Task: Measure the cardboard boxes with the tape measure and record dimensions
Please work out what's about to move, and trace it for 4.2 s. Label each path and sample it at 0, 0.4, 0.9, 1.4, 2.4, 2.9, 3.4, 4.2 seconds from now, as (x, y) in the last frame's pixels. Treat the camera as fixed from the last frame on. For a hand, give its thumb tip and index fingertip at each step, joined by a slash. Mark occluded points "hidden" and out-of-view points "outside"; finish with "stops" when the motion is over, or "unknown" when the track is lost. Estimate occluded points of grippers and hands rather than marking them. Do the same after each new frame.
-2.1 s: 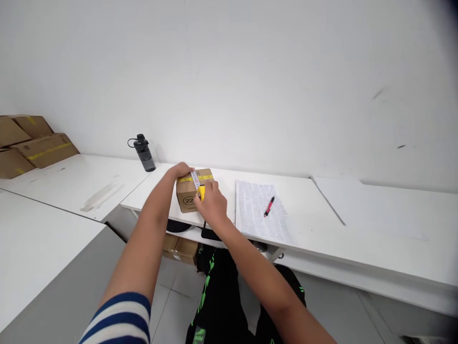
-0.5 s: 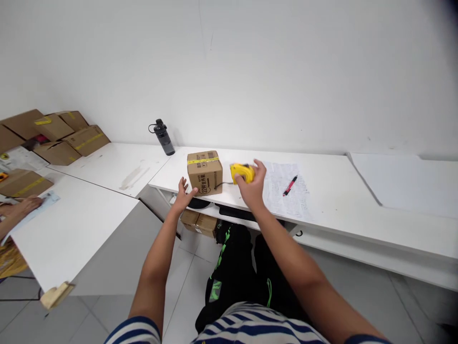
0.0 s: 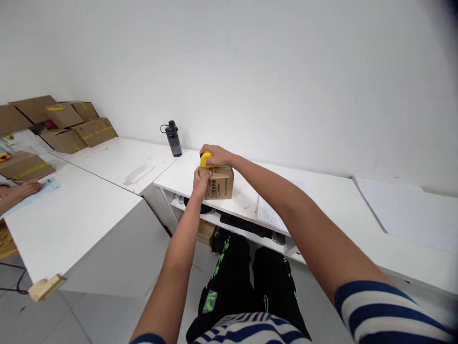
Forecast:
small cardboard box with yellow tape: (218, 181) (218, 179) (218, 177) (225, 183) stops
yellow tape measure: (205, 160) (207, 160) (234, 154) (208, 161) (205, 160) (219, 162) (234, 170) (243, 171)
right hand: (208, 163)/(199, 155) (211, 166)/(202, 157) (234, 161)/(228, 149) (210, 167)/(202, 159) (208, 164)/(202, 155) (214, 169)/(216, 158) (233, 177)/(235, 170) (243, 179)/(238, 157)

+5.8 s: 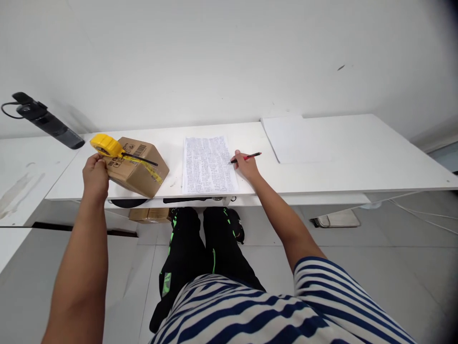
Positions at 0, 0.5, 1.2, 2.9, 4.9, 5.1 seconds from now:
small cardboard box with yellow tape: (137, 166) (139, 165) (140, 166) (139, 170) (138, 191) (137, 186)
yellow tape measure: (107, 145) (106, 145) (108, 144) (113, 149) (134, 168) (155, 164)
red and black pen: (246, 158) (246, 156) (246, 156) (248, 161) (171, 193) (171, 193)
left hand: (106, 163)/(109, 153) (104, 164)/(106, 152) (105, 163)/(107, 152) (107, 168)/(110, 157) (122, 160)/(130, 159) (121, 160)/(131, 156)
right hand: (235, 152)/(232, 162) (232, 157)/(240, 165) (232, 158)/(241, 164) (234, 160)/(239, 168) (125, 179)/(114, 165) (145, 177)/(136, 162)

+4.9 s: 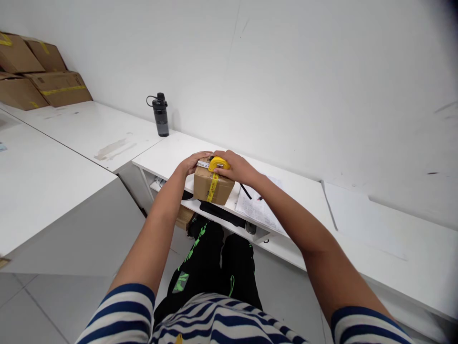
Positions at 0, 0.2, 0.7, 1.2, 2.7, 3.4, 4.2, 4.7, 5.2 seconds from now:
small cardboard box with yellow tape: (213, 183) (215, 178) (214, 183) (216, 180) (228, 174) (226, 175) (223, 172) (223, 172) (238, 169)
yellow tape measure: (219, 164) (237, 169) (210, 163) (213, 149) (245, 168) (232, 142) (241, 177) (239, 174) (271, 205)
left hand: (212, 155)/(214, 156) (212, 154)/(216, 155) (210, 152)/(210, 155) (208, 154)/(206, 156) (212, 154)/(211, 155) (219, 134)/(219, 146) (235, 147)/(222, 148) (233, 137)/(221, 144) (265, 188)/(254, 188)
right hand: (215, 169)/(210, 156) (232, 174)/(227, 161) (212, 168)/(207, 154) (208, 155)/(208, 141) (238, 171)/(242, 160) (225, 142)/(231, 131) (242, 179)/(243, 168) (240, 177)/(243, 166) (262, 205)/(282, 197)

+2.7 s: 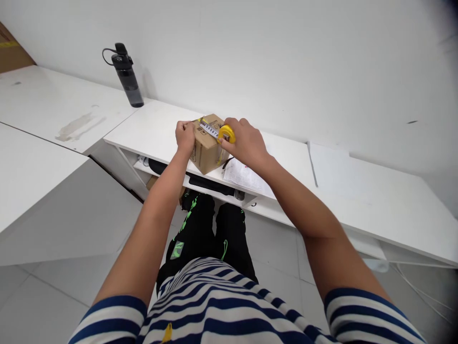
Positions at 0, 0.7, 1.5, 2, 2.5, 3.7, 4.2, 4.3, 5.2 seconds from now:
small cardboard box with yellow tape: (210, 144) (207, 146) (206, 144) (206, 143) (218, 136) (188, 139) (191, 140) stops
yellow tape measure: (227, 135) (211, 105) (224, 147) (222, 143) (254, 171) (183, 113) (173, 112) stops
left hand: (191, 124)/(190, 126) (194, 96)/(196, 112) (216, 113)/(202, 116) (212, 100)/(200, 110) (247, 154)/(237, 155) (168, 103)/(176, 121) (165, 112)/(175, 125) (167, 114)/(175, 126) (168, 119)/(174, 127)
right hand: (219, 139)/(223, 126) (202, 105)/(209, 92) (224, 148)/(225, 135) (222, 146)/(224, 133) (245, 172)/(264, 161) (180, 116)/(179, 100) (174, 115)/(170, 104) stops

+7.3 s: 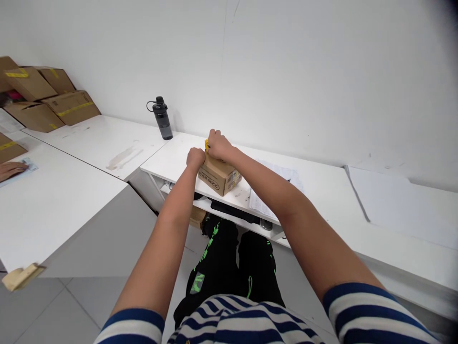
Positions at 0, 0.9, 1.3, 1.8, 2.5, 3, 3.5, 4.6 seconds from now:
small cardboard box with yellow tape: (220, 173) (221, 175) (223, 173) (222, 170) (222, 178) (229, 176) (227, 176) (226, 175)
yellow tape measure: (208, 145) (213, 149) (225, 155) (244, 171) (216, 148) (219, 152) stops
left hand: (201, 148)/(202, 151) (213, 146)/(207, 156) (215, 148)/(208, 155) (214, 146)/(207, 154) (213, 150)/(210, 157) (207, 153)/(205, 160) (210, 153)/(209, 160) (208, 152)/(209, 163)
right hand: (207, 151)/(206, 139) (213, 155)/(214, 142) (229, 163)/(228, 150) (246, 179)/(247, 168) (214, 153)/(218, 146) (214, 157)/(215, 146) (212, 156)/(214, 143) (214, 153)/(220, 138)

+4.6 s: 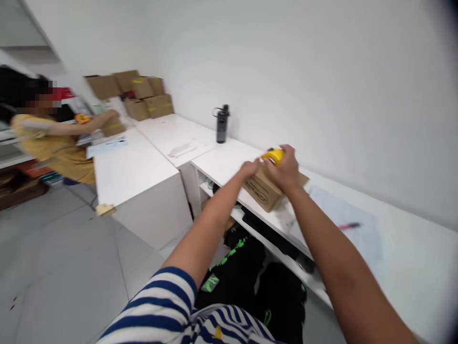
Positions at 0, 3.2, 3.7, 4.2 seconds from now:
small cardboard box with yellow tape: (270, 186) hidden (298, 190) (298, 190)
yellow tape measure: (274, 156) (375, 239) stops
red and black pen: (348, 226) outside outside outside
right hand: (266, 159)/(278, 146) outside/(442, 249) outside/(432, 246) (437, 238)/(413, 250)

